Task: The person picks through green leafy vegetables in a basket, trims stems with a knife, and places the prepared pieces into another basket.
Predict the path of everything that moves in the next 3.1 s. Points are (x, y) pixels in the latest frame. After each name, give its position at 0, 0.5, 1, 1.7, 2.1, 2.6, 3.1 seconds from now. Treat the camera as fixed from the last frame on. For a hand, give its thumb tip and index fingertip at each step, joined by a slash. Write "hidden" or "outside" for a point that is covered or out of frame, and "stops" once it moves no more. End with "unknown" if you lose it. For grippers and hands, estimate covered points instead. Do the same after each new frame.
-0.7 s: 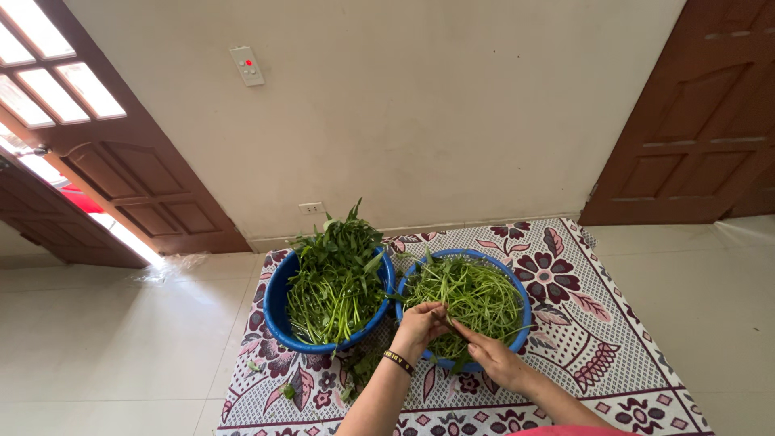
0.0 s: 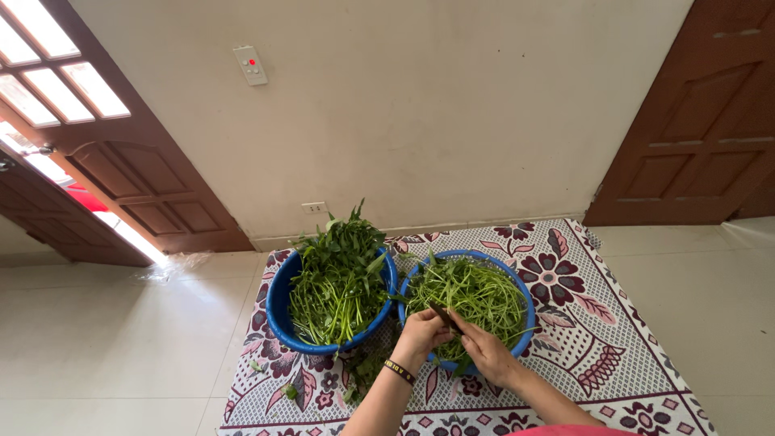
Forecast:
dark-bladed kitchen knife: (457, 328) (497, 321) (483, 295) (462, 329) (449, 325) (456, 308) (486, 303)
green vegetable stem: hidden hidden (471, 324) (435, 307) (437, 312) (445, 324) hidden
left hand: (444, 314)/(449, 312) (450, 314)/(450, 291) (470, 328)/(472, 325) (431, 304)/(435, 298) (434, 313)/(440, 305) (443, 325)/(444, 298) (451, 312)/(448, 300)
right hand: (463, 340)/(452, 308) (475, 314)/(476, 298) (472, 305)/(475, 275) (466, 337)/(447, 308) (457, 337)/(441, 302) (462, 315)/(451, 297) (486, 291)/(470, 297)

